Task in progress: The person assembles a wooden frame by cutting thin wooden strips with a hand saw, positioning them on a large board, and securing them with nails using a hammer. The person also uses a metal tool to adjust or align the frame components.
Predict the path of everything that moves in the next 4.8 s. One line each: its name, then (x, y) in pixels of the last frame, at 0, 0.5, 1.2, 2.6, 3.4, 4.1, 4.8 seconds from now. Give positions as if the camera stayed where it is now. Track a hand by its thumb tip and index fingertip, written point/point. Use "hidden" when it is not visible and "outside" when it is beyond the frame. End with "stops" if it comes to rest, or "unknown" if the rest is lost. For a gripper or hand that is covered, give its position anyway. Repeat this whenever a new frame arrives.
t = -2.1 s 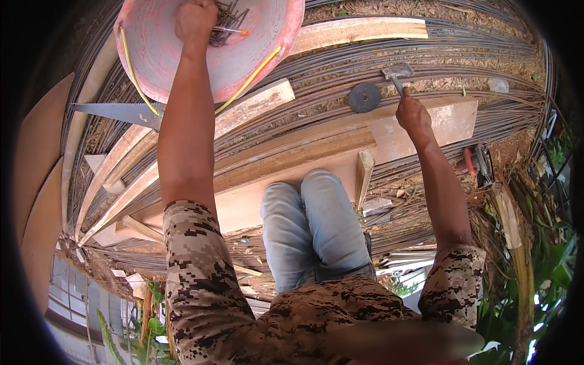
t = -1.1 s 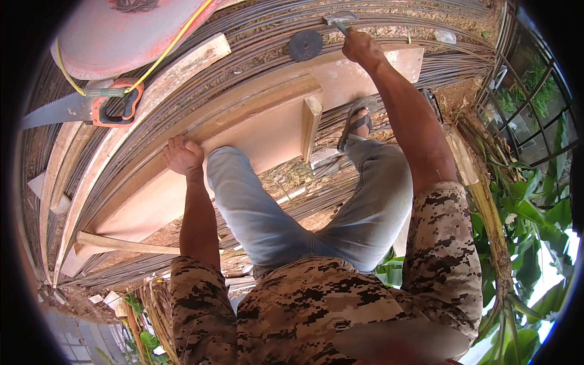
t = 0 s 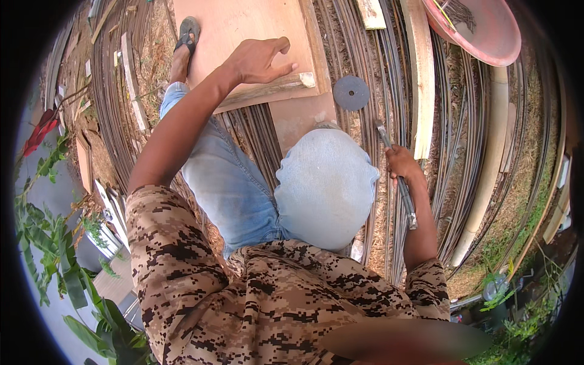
metal-handled hatchet: (392, 159) (402, 166) (401, 152) (336, 105) (355, 108) (372, 106) (361, 114)
plywood panel with wooden batten: (251, 36) (251, 36) (251, 36) (250, 63) (242, 43) stops
steel nail: hidden hidden hidden hidden hidden (247, 49) (292, 60)
left hand: (291, 66)/(282, 50) (288, 92)/(286, 73) (290, 90)/(287, 74) (302, 89)/(292, 72) (301, 84)/(291, 65) (240, 51)/(252, 30) (317, 73)/(320, 66)
right hand: (385, 148)/(386, 158) (390, 145)/(392, 156) (392, 142)/(395, 153) (332, 114)/(340, 103) (345, 117)/(352, 108) (358, 121)/(368, 112) (347, 123)/(359, 111)

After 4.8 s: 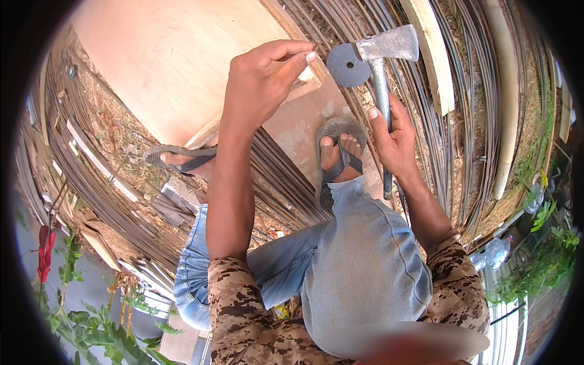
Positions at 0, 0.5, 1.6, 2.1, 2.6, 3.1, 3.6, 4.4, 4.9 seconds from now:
metal-handled hatchet: (381, 91) (384, 104) (370, 89) (360, 89) (380, 104) (365, 95) (388, 97) (369, 102) (370, 105)
plywood panel with wooden batten: (182, 59) (182, 59) (182, 59) (182, 59) (182, 59) (188, 81) (188, 85) (184, 73) (175, 75)
steel nail: (264, 55) (310, 52) (315, 58) (311, 63) stops
left hand: (309, 59)/(306, 47) (305, 59)/(301, 52) (306, 66)/(306, 58) (304, 68)/(303, 60) (302, 87)/(291, 61) (286, 95)/(268, 78) (288, 93)/(273, 75) (288, 95)/(267, 79) (291, 91)/(267, 77)
right hand: (370, 111)/(375, 88) (374, 123)/(372, 95) (375, 109)/(370, 80) (366, 115)/(368, 82) (378, 127)/(379, 99) (371, 126)/(371, 93) (390, 125)/(388, 96) (376, 129)/(374, 93) (375, 135)/(371, 98)

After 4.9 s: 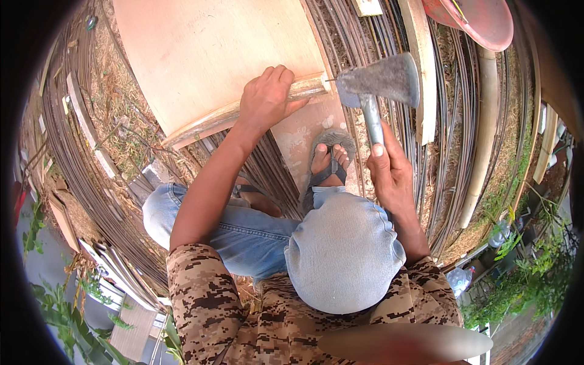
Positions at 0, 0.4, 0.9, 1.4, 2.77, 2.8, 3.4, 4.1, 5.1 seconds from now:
metal-handled hatchet: (373, 120) (362, 116) (361, 114) (385, 125) (474, 189) (372, 119) (380, 104) (500, 190) (369, 102)
plywood panel with wooden batten: (217, 53) (213, 55) (212, 55) (215, 50) (209, 63) (208, 61) (211, 44) stops
right hand: (374, 143)/(374, 116) (427, 166)/(437, 127) (425, 154)/(435, 116) (379, 144)/(383, 127) (461, 174)/(442, 141) (414, 144)/(404, 124) (375, 124)/(377, 114) (523, 212)/(493, 173) (365, 123)/(368, 132)

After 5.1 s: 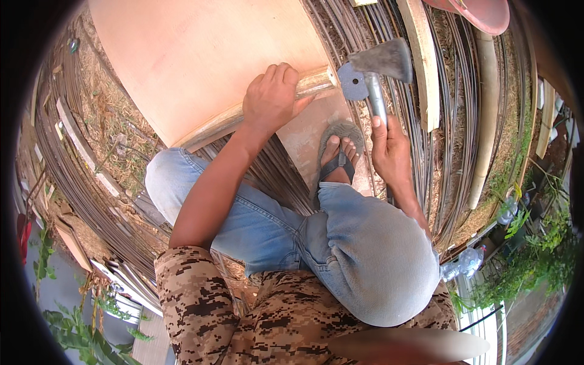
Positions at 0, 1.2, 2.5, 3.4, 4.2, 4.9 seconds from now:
metal-handled hatchet: (376, 96) (377, 147) (386, 98) (389, 130) (368, 92) (437, 85)
plywood panel with wooden batten: (205, 55) (213, 72) (225, 76) (219, 74) (212, 64) (214, 64)
left hand: (307, 94)/(293, 75) (246, 122)/(228, 108) (248, 119)/(223, 110) stops
right hand: (374, 119)/(377, 127) (375, 158)/(384, 166) (386, 105)/(393, 97) (398, 133)/(402, 123) (360, 112)/(367, 118) (410, 107)/(406, 111)

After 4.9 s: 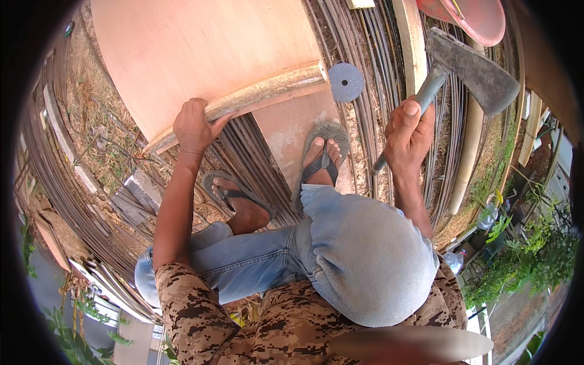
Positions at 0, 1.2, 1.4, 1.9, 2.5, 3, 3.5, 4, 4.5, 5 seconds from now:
metal-handled hatchet: (432, 88) (368, 83) (364, 75) hidden hidden hidden (350, 56) (333, 75) (234, 96) (236, 99)
plywood panel with wooden batten: (205, 55) (197, 70) (210, 58) (219, 61) (217, 65) (221, 67) (217, 59) (176, 40) hidden hidden
left hand: (231, 114)/(206, 105) (200, 123)/(172, 119) (150, 160)/(168, 157) (153, 154)/(170, 129) (145, 149)/(159, 142) (148, 142)/(158, 134) (147, 152)/(167, 142) (121, 161)/(128, 144) (35, 247)/(42, 224) unknown
right hand: (404, 108)/(399, 112) (349, 89)/(362, 95) (341, 89)/(353, 84) (339, 91)/(350, 82) (338, 92)/(346, 87) (338, 94)/(347, 83) (331, 94)/(343, 83) (303, 96)/(324, 90) (204, 125)/(226, 107) (219, 124)/(235, 118)

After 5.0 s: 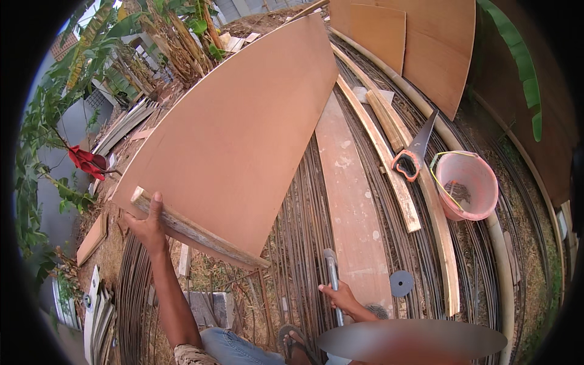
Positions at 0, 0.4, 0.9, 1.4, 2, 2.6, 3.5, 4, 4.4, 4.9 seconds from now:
metal-handled hatchet: (334, 278) (407, 274) (412, 291) (412, 291) (412, 291) (412, 291) (412, 291) (412, 291) (412, 291) (418, 290)
plywood panel with wooden batten: (235, 141) (249, 155) (261, 168) (255, 158) (286, 145) (292, 156) (290, 163) (268, 174) (247, 188) (247, 185)
pink bucket of nails: (465, 185) (465, 185) (465, 185) (473, 206) (488, 246) (486, 252) stops
left hand: (156, 195)/(135, 192) (175, 231)/(151, 225) (172, 243)/(161, 236) (161, 244)/(150, 236) (187, 244)/(179, 240) (191, 248)/(183, 247) (186, 248)/(180, 247) (166, 248)/(163, 246) (170, 255)/(152, 249) (177, 254)/(165, 251)
right hand: (320, 288)/(329, 290) (393, 274)/(398, 279) (421, 279)/(428, 274) (473, 229)/(473, 232) (477, 274)/(472, 277) (481, 253)/(478, 250) (486, 250)/(483, 251) (475, 273)/(472, 271) (494, 256)/(492, 260) (410, 308)/(423, 304)

